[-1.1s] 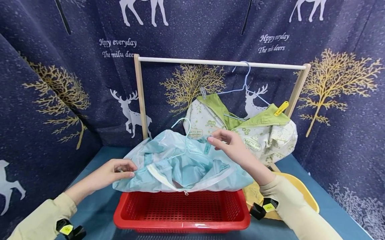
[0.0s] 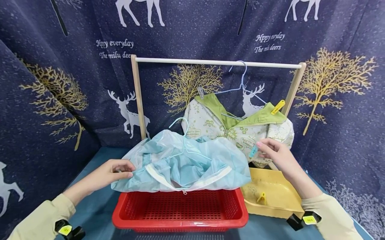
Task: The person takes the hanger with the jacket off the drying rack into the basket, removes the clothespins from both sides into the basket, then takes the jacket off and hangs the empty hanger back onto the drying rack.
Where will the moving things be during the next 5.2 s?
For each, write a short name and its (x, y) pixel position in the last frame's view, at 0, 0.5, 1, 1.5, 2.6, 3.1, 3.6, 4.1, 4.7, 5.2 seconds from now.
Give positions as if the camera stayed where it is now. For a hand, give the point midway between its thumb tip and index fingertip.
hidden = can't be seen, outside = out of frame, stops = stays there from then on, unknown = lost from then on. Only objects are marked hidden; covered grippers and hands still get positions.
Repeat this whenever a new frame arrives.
teal clothespin: (253, 153) (271, 155) (252, 193) stops
right hand: (257, 145) (274, 148) (274, 145) (267, 140) (228, 137) (214, 140) (205, 145) (204, 152) (215, 161) (216, 165)

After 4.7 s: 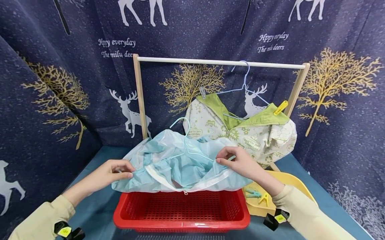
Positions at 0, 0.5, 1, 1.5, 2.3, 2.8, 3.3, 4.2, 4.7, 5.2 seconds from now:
mint green wire hanger: (186, 159) (186, 159) (186, 159) (186, 159) (186, 159) (181, 156) (178, 151) (173, 148) stops
left hand: (132, 175) (132, 175) (133, 174) (134, 174) (134, 173) (131, 172) (128, 169) (124, 168) (122, 169) (121, 169)
right hand: (216, 161) (218, 166) (218, 166) (218, 165) (223, 159) (232, 154) (239, 151) (244, 150) (245, 152) (244, 156)

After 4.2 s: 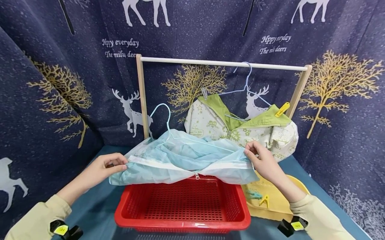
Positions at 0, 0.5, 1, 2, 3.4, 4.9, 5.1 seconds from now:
mint green wire hanger: (174, 148) (173, 148) (173, 150) (173, 155) (176, 160) stops
right hand: (246, 151) (247, 152) (245, 157) (230, 171) (217, 191) (187, 138) (181, 140)

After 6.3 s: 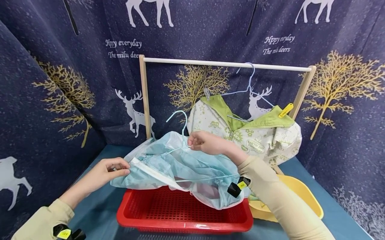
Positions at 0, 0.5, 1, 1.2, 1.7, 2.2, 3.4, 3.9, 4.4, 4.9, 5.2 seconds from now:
mint green wire hanger: (186, 161) (205, 139) (217, 123) (218, 117) (217, 98) (215, 85) (201, 101) (196, 103) (194, 104) stops
left hand: (128, 171) (127, 173) (127, 173) (127, 172) (128, 171) (129, 171) (134, 176) stops
right hand: (190, 147) (209, 125) (221, 109) (223, 103) (225, 81) (220, 69) (208, 88) (203, 92) (194, 94) (195, 116) (207, 125)

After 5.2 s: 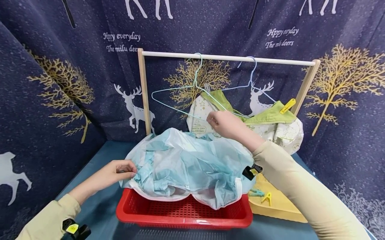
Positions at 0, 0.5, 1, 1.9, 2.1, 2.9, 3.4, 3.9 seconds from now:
right hand: (207, 121) (223, 137) (231, 146) (234, 146) (233, 144) (231, 152) (229, 145) (218, 143)

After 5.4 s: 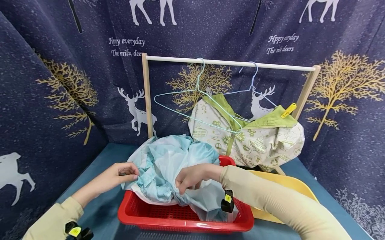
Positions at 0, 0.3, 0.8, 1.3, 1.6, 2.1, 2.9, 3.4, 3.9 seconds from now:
left hand: (136, 177) (136, 177) (137, 177) (133, 151) (138, 134) (145, 134) (150, 150) (156, 143) (167, 147)
right hand: (182, 192) (183, 197) (181, 206) (180, 206) (180, 205) stops

